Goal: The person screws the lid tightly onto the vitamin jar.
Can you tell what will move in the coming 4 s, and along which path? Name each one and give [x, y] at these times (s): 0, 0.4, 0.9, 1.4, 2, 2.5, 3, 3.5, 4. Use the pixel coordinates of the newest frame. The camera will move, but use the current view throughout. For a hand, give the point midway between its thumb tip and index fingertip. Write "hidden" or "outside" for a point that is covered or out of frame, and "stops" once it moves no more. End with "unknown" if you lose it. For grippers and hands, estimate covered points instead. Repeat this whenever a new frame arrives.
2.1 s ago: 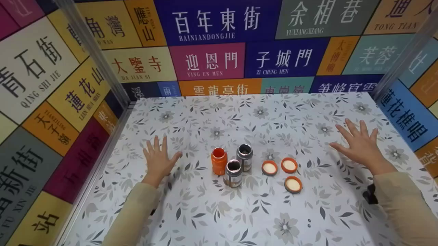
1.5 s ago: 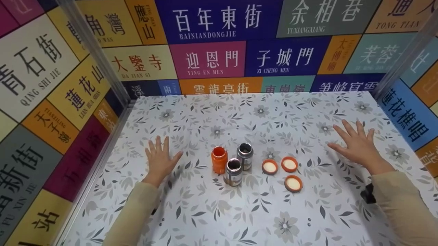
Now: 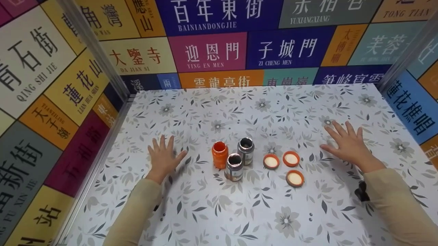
orange vitamin jar: [220, 156] [220, 156] [220, 156] [220, 155] [219, 156] [214, 155] [210, 154] [212, 148] [237, 165]
orange screw lid: [291, 159] [291, 159] [291, 159] [291, 159] [292, 159] [293, 157] [295, 151] stops
left hand: [184, 141] [201, 144] [218, 148] [224, 150] [225, 152] [220, 152] [216, 149] [217, 145] [243, 161]
right hand: [326, 133] [314, 141] [297, 153] [293, 155] [293, 155] [294, 154] [296, 149] [297, 146] [297, 145]

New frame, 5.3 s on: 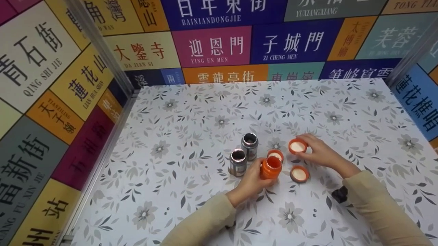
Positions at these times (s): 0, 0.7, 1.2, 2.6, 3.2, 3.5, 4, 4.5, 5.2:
orange screw lid: [298, 146] [295, 147] [289, 155] [273, 161] stops
right hand: [299, 143] [297, 145] [292, 151] [274, 158] [273, 161] [272, 160] [271, 160] [278, 156] [276, 158]

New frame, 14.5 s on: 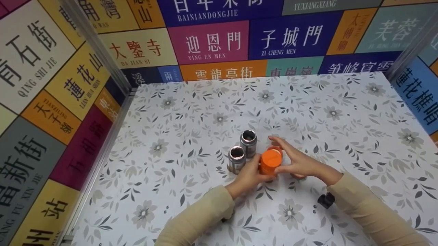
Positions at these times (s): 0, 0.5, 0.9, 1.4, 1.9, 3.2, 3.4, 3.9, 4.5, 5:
orange vitamin jar: [268, 169] [269, 170] [269, 170] [269, 170] [269, 170] [267, 169] [267, 168] [267, 168] [267, 169] [262, 177]
orange screw lid: [271, 159] [271, 159] [272, 159] [271, 159] [271, 159] [271, 158] [270, 157] [270, 158] [269, 159] [263, 167]
left hand: [276, 165] [276, 165] [276, 165] [276, 165] [276, 165] [275, 164] [275, 163] [275, 163] [273, 165] [267, 171]
right hand: [275, 151] [278, 154] [275, 155] [276, 156] [278, 155] [279, 158] [282, 162] [285, 161] [288, 157] [290, 158]

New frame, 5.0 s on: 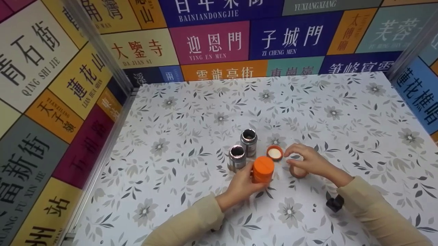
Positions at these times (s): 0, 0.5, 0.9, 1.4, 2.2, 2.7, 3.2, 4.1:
orange vitamin jar: [262, 176] [246, 182] [232, 175] [219, 162] [215, 146] stops
orange screw lid: [264, 166] [247, 171] [230, 165] [217, 153] [213, 137] stops
left hand: [268, 170] [252, 176] [237, 171] [226, 158] [220, 143] [220, 141] [216, 150] [241, 155]
right hand: [290, 157] [289, 157] [290, 156] [292, 153] [293, 159] [293, 159] [294, 162] [298, 165]

